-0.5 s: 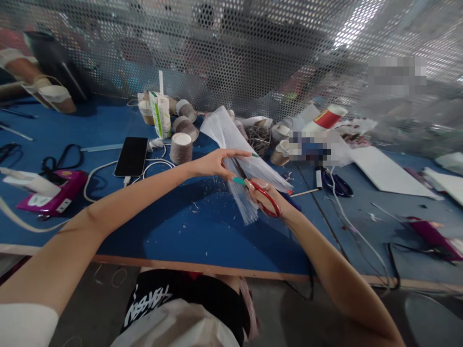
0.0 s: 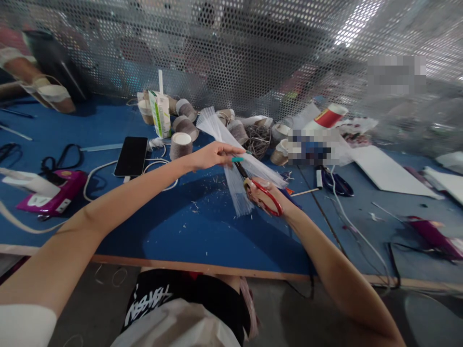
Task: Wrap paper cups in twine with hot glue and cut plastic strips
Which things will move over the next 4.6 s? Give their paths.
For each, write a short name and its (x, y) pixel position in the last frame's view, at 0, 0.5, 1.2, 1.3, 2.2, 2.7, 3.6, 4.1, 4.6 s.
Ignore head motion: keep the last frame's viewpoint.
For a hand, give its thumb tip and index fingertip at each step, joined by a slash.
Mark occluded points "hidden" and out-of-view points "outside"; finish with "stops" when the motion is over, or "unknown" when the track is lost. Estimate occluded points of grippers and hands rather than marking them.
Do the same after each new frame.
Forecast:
white ribbed plastic sheet: (235, 154) (239, 151) (240, 149) (240, 149) (237, 150) (239, 149) (247, 142) stops
left hand: (291, 162)/(302, 153) (291, 174)/(304, 151) (296, 179)/(308, 152) (296, 180)/(308, 152) (293, 151)/(304, 140) (287, 151)/(299, 140) (289, 175)/(312, 152) (289, 177)/(312, 153) (296, 163)/(309, 149)

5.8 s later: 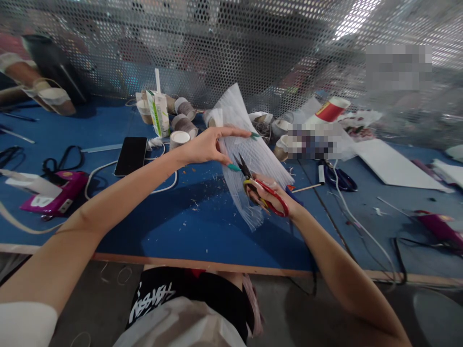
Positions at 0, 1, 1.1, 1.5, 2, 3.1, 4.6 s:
white ribbed plastic sheet: (247, 145) (254, 136) (253, 136) (256, 134) (259, 134) (268, 129) (284, 124)
left hand: (288, 163)/(304, 136) (293, 171)/(313, 140) (292, 171)/(316, 139) (296, 175)/(319, 142) (298, 177)/(319, 145) (291, 167)/(309, 147) (289, 182)/(317, 156)
right hand: (309, 186)/(304, 190) (299, 187)/(309, 192) (297, 187)/(308, 192) (302, 185)/(307, 190) (301, 185)/(310, 190) (304, 187)/(309, 191) (301, 188)/(301, 191)

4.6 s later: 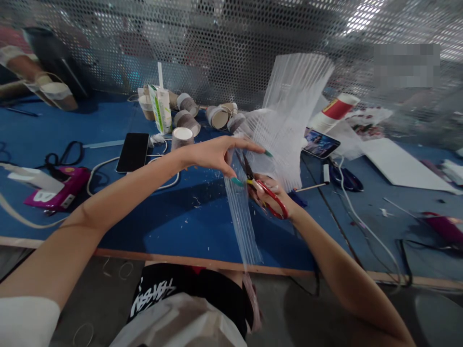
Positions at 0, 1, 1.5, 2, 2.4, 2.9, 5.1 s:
red and yellow scissors: (262, 191) (261, 190) (260, 190) (261, 188) (260, 189) (260, 188) (253, 195)
white ribbed plastic sheet: (288, 120) (270, 124) (282, 123) (272, 122) (267, 124) (259, 129) (292, 130)
left hand: (293, 180)/(321, 154) (294, 162)/(311, 144) (295, 176)/(319, 151) (296, 173)/(316, 146) (294, 158)/(311, 144) (293, 142)/(306, 129) (283, 191)/(318, 165)

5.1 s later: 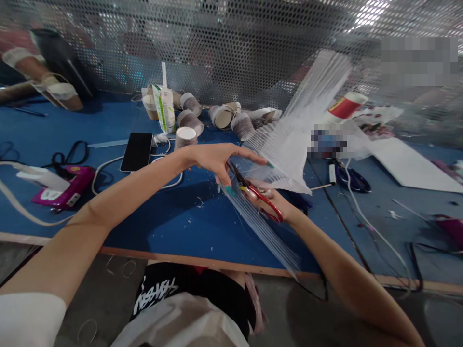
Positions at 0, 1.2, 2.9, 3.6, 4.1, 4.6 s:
red and yellow scissors: (256, 195) (265, 192) hidden hidden hidden (266, 188)
white ribbed plastic sheet: (297, 130) (272, 129) (326, 124) (312, 124) (325, 128) (268, 137)
left hand: (287, 191)/(322, 165) (305, 165)/(313, 153) (301, 198)/(329, 172) (301, 192)/(329, 168) (296, 195)/(326, 176) (289, 145)/(300, 115)
right hand: (300, 193)/(297, 191) (306, 187)/(311, 188) unknown

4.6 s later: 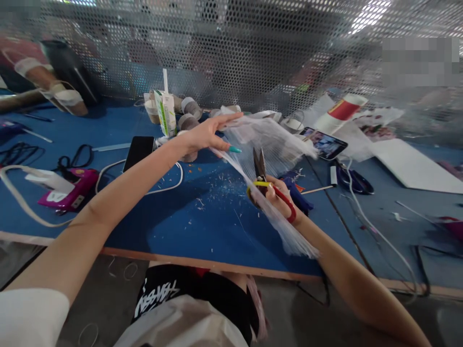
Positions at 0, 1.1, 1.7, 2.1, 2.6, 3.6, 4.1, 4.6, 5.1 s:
red and yellow scissors: (266, 190) (272, 187) (279, 183) (283, 183) (274, 188) (234, 163) (240, 152) stops
white ribbed plastic sheet: (268, 140) (247, 151) (234, 135) (234, 125) (209, 104) stops
narrow translucent plastic strip: (268, 200) (244, 181) (261, 163) (265, 157) (252, 164) (225, 195) (230, 195) (269, 218) (274, 214)
twine-wrapped paper cup: (190, 154) (190, 154) (190, 154) (190, 154) (190, 154) (190, 154) (190, 154) (174, 147) (198, 162)
left hand: (288, 147)/(299, 118) (283, 116)/(283, 99) (312, 152)/(279, 134) (300, 130)/(289, 102) (316, 123)/(307, 125) (287, 175)/(290, 175) (292, 174)/(291, 178) (253, 151)/(249, 136) (256, 172)/(267, 152)
right hand: (317, 184)/(309, 189) (305, 186)/(321, 185) (323, 168)/(336, 175) (328, 168)/(341, 174) (317, 171)/(329, 176) (285, 151)/(292, 148) (280, 152)/(285, 157) (296, 158)/(298, 168) (305, 153)/(305, 167)

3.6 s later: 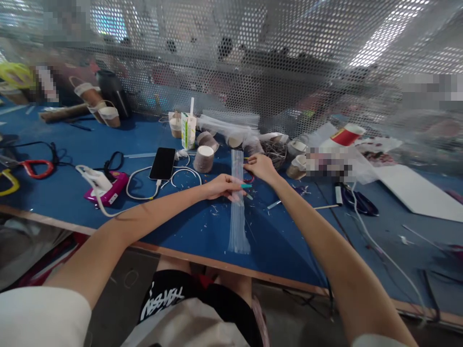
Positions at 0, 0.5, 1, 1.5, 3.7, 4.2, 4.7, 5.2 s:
red and yellow scissors: (248, 173) (255, 164) stops
narrow translucent plastic strip: (238, 202) (244, 203) (279, 227) (283, 224) (266, 216) stops
twine-wrapped paper cup: (204, 159) (204, 159) (208, 158) (227, 172) (240, 175) (246, 173) (249, 174) (251, 174)
blue hot glue gun: (291, 200) (291, 200) (291, 200) (291, 200) (298, 184) (292, 190) stops
left hand: (298, 188)/(301, 188) (302, 187)/(301, 191) (268, 164)/(265, 151) (271, 183)/(281, 167) (296, 183)/(290, 166) (296, 192)/(286, 163) (295, 194)/(288, 167) (294, 195)/(290, 168)
right hand: (295, 167)/(303, 164) (294, 168)/(297, 172) (307, 173)/(308, 182) (315, 170)/(314, 183) (331, 186)/(337, 187) (317, 193)/(325, 198) (315, 192)/(327, 202) (319, 195)/(328, 203)

